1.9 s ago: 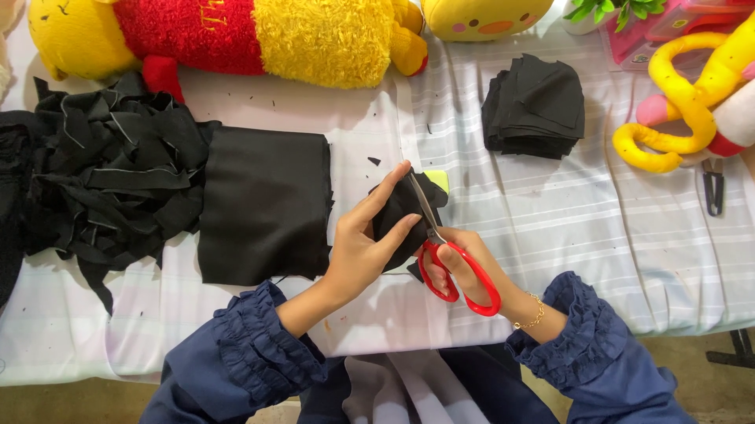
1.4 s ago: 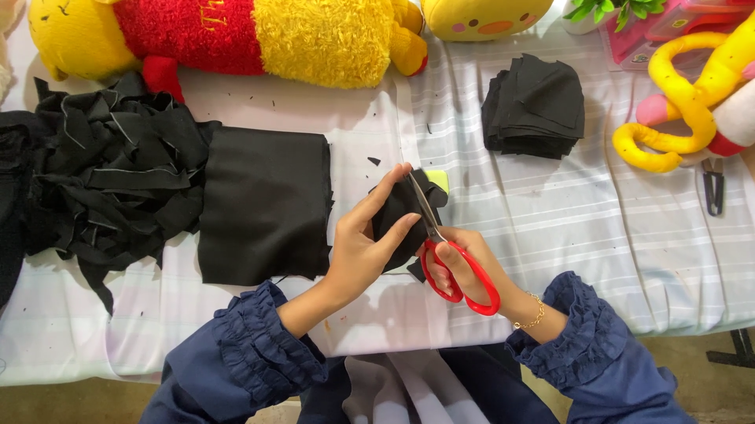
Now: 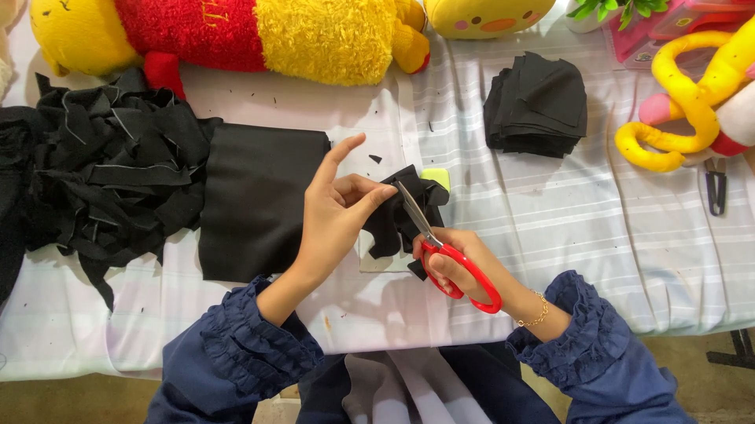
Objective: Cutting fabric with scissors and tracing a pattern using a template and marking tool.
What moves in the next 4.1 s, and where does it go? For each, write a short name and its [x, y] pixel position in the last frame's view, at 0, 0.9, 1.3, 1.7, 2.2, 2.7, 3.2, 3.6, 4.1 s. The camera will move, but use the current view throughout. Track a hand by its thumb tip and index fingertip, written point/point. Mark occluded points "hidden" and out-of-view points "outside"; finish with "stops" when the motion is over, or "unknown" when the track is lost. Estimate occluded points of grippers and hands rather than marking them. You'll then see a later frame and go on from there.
left hand: [390, 190]/[361, 139] [396, 191]/[385, 168] [390, 192]/[379, 187] [388, 188]/[392, 177] [397, 192]/[394, 178] [406, 207]/[392, 181] [404, 207]/[389, 178] [403, 207]/[386, 172] [403, 207]/[383, 170]
right hand: [430, 257]/[421, 261] [434, 247]/[422, 260] [435, 246]/[423, 261] [432, 252]/[419, 261] [430, 248]/[417, 258] [429, 250]/[419, 263] [432, 242]/[421, 263] [432, 245]/[422, 262] [431, 238]/[424, 263]

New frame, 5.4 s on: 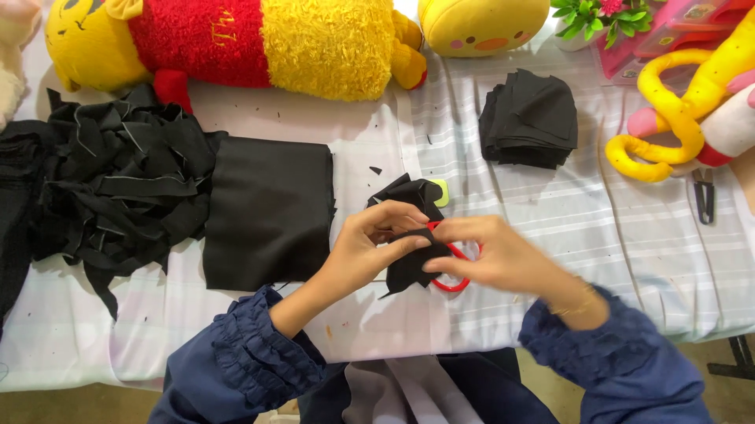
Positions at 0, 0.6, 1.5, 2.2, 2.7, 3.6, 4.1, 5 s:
red-handled scissors: [449, 261] [449, 261] [449, 261] [449, 261] [449, 261] [424, 240] [478, 226] [481, 248]
black fabric remnant with thin strips: [408, 200] [418, 205] [415, 203] [421, 205] [423, 207] [411, 208] [409, 191] [389, 178]
black vest-shaped fabric cutout: [412, 261] [538, 114] [534, 109] [500, 219] [543, 102] [540, 109] stops
left hand: [426, 243]/[426, 216] [422, 240]/[423, 224] [426, 234]/[423, 218] [399, 211]/[409, 192] [403, 216]/[412, 199] [389, 223]/[383, 169] [383, 186]/[377, 191] [356, 179]/[358, 166]
right hand: [430, 267]/[427, 250] [561, 121]/[559, 115] [532, 161]/[500, 124] [514, 204]/[512, 202] [581, 81]/[570, 65] [448, 255]/[433, 199] [501, 243]/[490, 197] [455, 173]/[449, 133]

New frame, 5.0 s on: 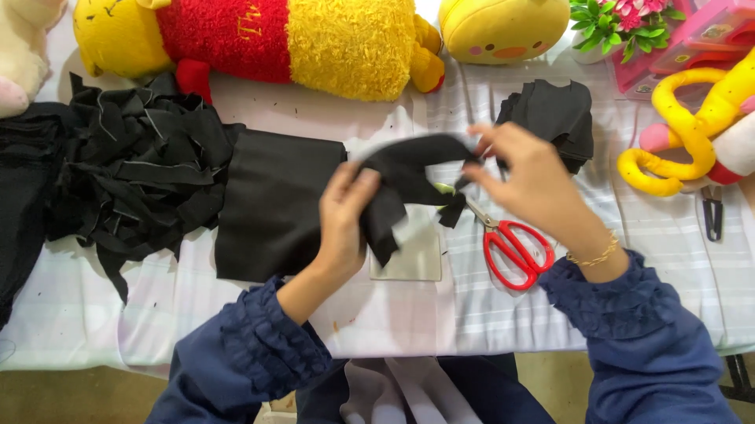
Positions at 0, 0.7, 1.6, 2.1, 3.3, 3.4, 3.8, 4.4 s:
black fabric remnant with thin strips: [401, 177] [360, 182] [367, 176] [388, 192] [390, 214] [384, 211] [433, 229] [426, 201]
pale vest-shaped cardboard template: [410, 247] [410, 240] [447, 152] stops
left hand: [370, 176]/[372, 163] [345, 209]/[341, 188] [371, 203]/[347, 156] [417, 218]/[385, 158] [421, 310]/[433, 248] [419, 265]/[439, 237] [435, 218]/[456, 175] [407, 182]/[415, 156]
right hand: [466, 175]/[463, 136] [429, 239]/[428, 205] [436, 276]/[457, 282] [439, 280]/[453, 284] [445, 342]/[467, 323] [444, 290]/[465, 284] [444, 216]/[428, 169] [484, 205]/[488, 213]

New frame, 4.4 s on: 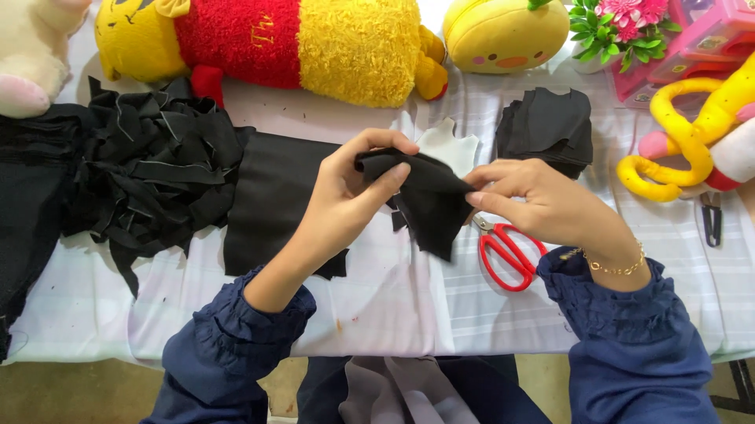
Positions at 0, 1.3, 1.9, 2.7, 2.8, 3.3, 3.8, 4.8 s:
black fabric remnant with thin strips: [425, 198] [419, 189] [410, 212] [422, 88] [408, 94] [397, 199] [403, 224] [403, 224]
left hand: [405, 176]/[413, 152] [409, 180]/[405, 172] [439, 253]/[440, 247] [297, 34]/[319, 23] [304, 114]/[339, 111] [352, 294]/[368, 306] [370, 258]/[383, 216] [404, 291]/[392, 209]
right hand: [479, 202]/[484, 211] [456, 186]/[442, 184] [439, 211]/[434, 171] [574, 81]/[561, 65] [534, 137]/[520, 124] [497, 275]/[506, 270] [463, 250]/[443, 230] [428, 236]/[424, 211]

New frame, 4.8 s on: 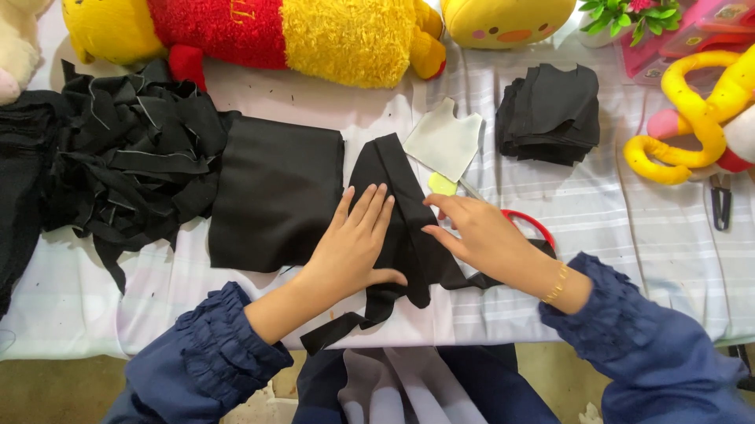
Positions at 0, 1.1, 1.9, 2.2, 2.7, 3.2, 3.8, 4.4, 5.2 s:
pale vest-shaped cardboard template: [444, 140] [444, 140] [444, 140] [444, 140] [439, 133] [449, 120] [417, 186] [391, 211] [394, 224]
left hand: [405, 285]/[390, 199] [405, 281]/[381, 186] [394, 288]/[391, 187] [395, 289]/[389, 186] [407, 260]/[399, 207] [411, 283]/[409, 210] [408, 282]/[401, 199] [410, 284]/[371, 204] [390, 290]/[345, 215]
right hand: [429, 228]/[425, 201] [411, 216]/[407, 175] [431, 266]/[414, 228] [458, 293]/[434, 262] [442, 176]/[441, 147] [471, 149]/[454, 127] [446, 200]/[428, 185] [437, 238]/[409, 210] [397, 266]/[383, 234]

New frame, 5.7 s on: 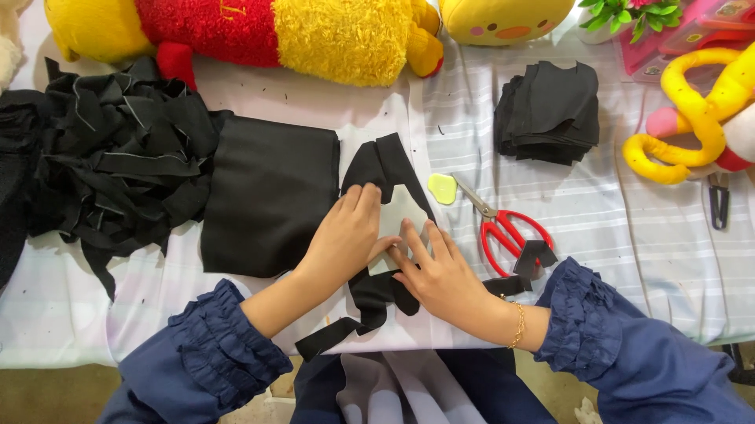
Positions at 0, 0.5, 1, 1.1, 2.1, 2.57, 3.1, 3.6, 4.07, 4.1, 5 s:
black fabric remnant with thin strips: [387, 168] [387, 168] [387, 168] [387, 168] [392, 183] [385, 190] [397, 194] [387, 182] [392, 189] [392, 189] [398, 255]
pale vest-shaped cardboard template: [399, 219] [404, 218] [405, 224] [404, 225] [411, 250] [396, 238] [364, 217] stops
left hand: [396, 240]/[373, 190] [393, 226]/[385, 199] [390, 231]/[383, 208] [390, 233]/[381, 210] [415, 288]/[414, 219] [421, 319]/[436, 262] [388, 267]/[419, 250] [399, 249]/[412, 241] [397, 255]/[409, 248] [397, 254]/[411, 246] [362, 332]/[344, 282]
right hand: [391, 268]/[390, 239] [392, 268]/[383, 236] [393, 276]/[385, 243] [393, 277]/[385, 245] [479, 333]/[455, 304] [465, 283]/[462, 275] [438, 260]/[438, 263] [438, 258]/[456, 261] [446, 243]/[440, 238] [454, 233]/[448, 227] [441, 305]/[450, 302]

